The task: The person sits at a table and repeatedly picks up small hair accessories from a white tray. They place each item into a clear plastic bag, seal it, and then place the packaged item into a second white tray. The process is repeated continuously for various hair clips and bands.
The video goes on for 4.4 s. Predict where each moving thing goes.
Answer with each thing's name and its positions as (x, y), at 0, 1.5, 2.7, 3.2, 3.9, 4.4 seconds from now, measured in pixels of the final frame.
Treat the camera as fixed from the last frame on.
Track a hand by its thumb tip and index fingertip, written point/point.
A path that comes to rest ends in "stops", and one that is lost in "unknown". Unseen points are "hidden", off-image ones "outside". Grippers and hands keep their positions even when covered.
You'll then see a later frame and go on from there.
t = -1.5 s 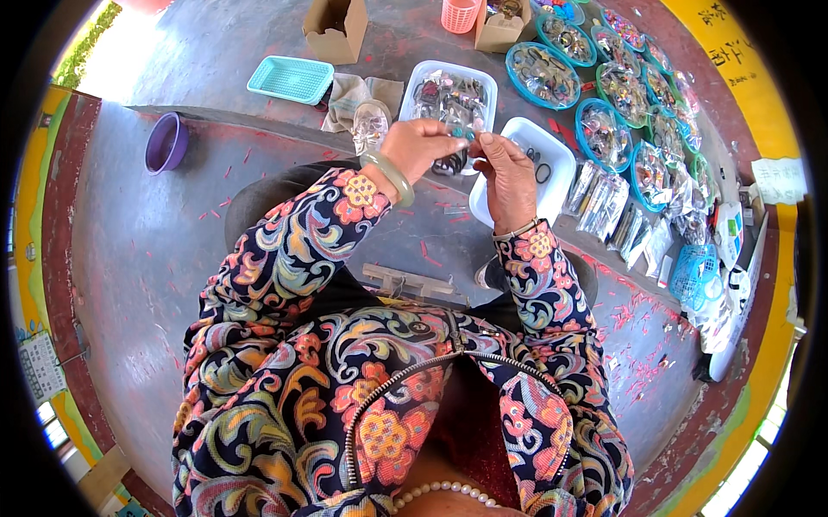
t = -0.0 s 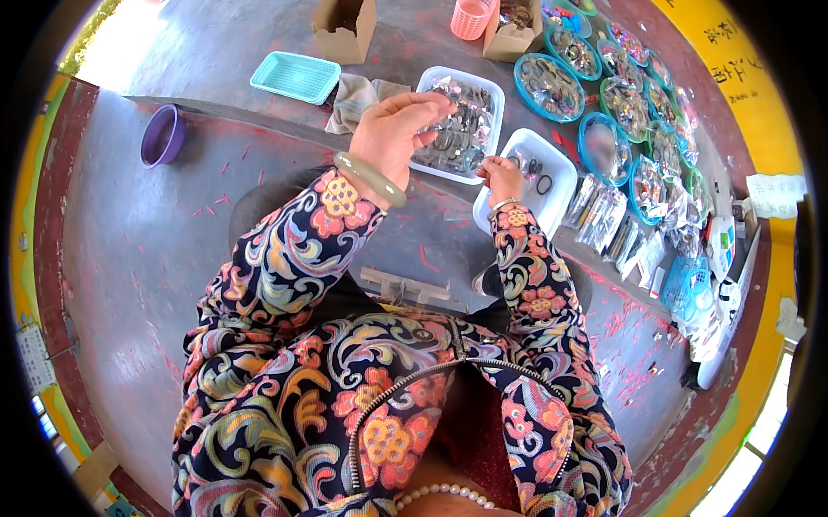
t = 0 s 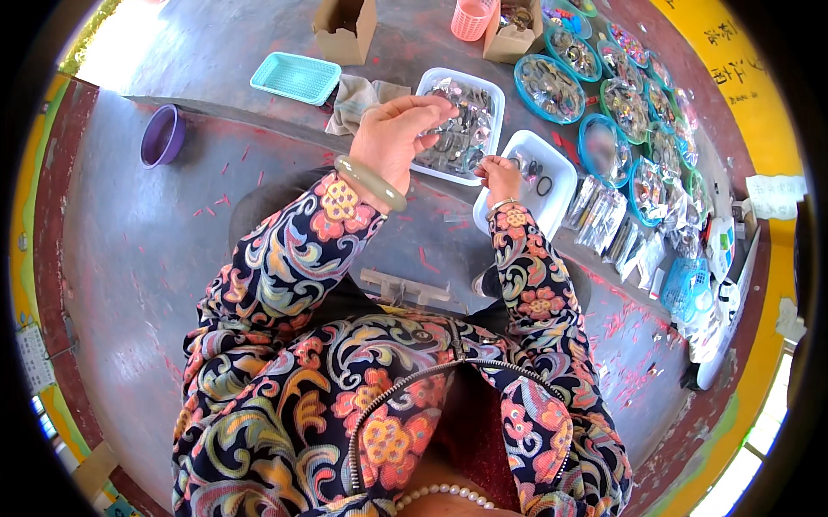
bagged black ring hair tie: (543, 186) (543, 186) (547, 164) (483, 146) (498, 160) (502, 172)
left hand: (430, 110)/(443, 104) (430, 115)/(451, 111) (449, 144)/(464, 145) (462, 148)/(467, 151) (463, 156)/(473, 161) (460, 162)/(468, 167)
right hand: (485, 160)/(483, 160) (545, 199)/(545, 197) (550, 159)/(545, 156) (502, 167)/(494, 161) (503, 156)/(496, 155) (501, 158)/(495, 158)

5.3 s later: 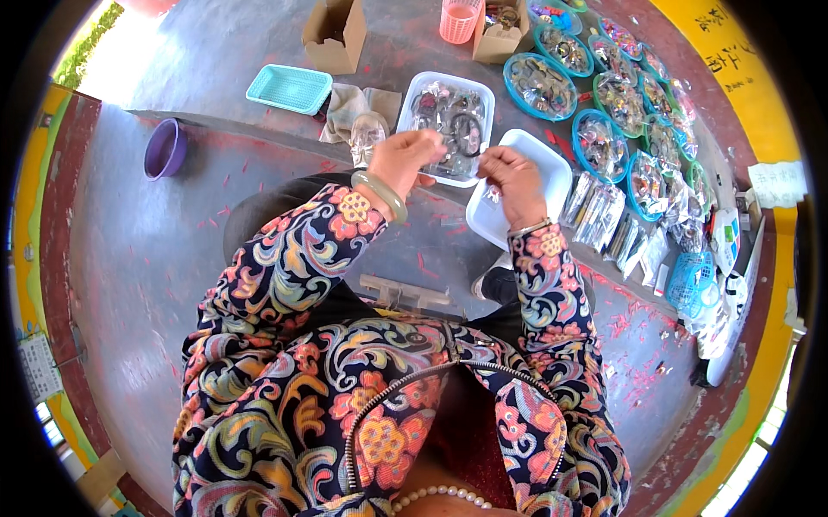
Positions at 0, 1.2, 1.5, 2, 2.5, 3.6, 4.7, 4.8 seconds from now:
bagged black ring hair tie: (467, 134) (439, 157) (437, 156) (445, 145) (451, 140) (451, 140) hidden hidden
bagged hair tie with pink charm: (492, 193) (492, 193) (492, 193) (492, 193) (492, 193) (504, 180) (519, 147) (512, 145)
left hand: (435, 138)/(441, 141) (405, 110)/(422, 108) (405, 111)/(423, 110) (413, 115)/(431, 114) (410, 116)/(429, 117) (424, 130)/(440, 131) (466, 161)/(465, 162) (463, 155)/(464, 157)
right hand: (484, 160)/(480, 161) (458, 162)/(456, 164) (455, 155)/(454, 152) (454, 173)/(447, 166) (505, 157)/(500, 155) (499, 187)/(503, 193) (487, 161)/(490, 158) (484, 164)/(485, 158)

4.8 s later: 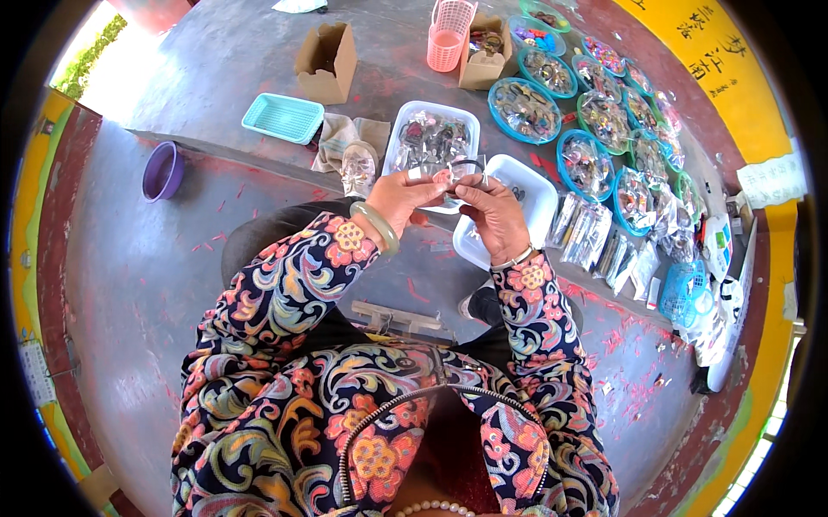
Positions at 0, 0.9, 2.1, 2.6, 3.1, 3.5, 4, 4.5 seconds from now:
bagged hair tie with pink charm: (459, 174) (441, 199) (428, 194) (427, 190) (428, 194) (425, 196) stops
left hand: (443, 182)/(444, 184) (424, 178)/(436, 188) (428, 184)/(429, 190) (426, 184)/(431, 187) (429, 191)/(429, 193) (426, 183)/(431, 187) stops
right hand: (463, 189)/(464, 184) (457, 191)/(452, 190) (454, 181)/(455, 185) (459, 177)/(459, 182) (453, 177)/(447, 176) (450, 180)/(443, 177) stops

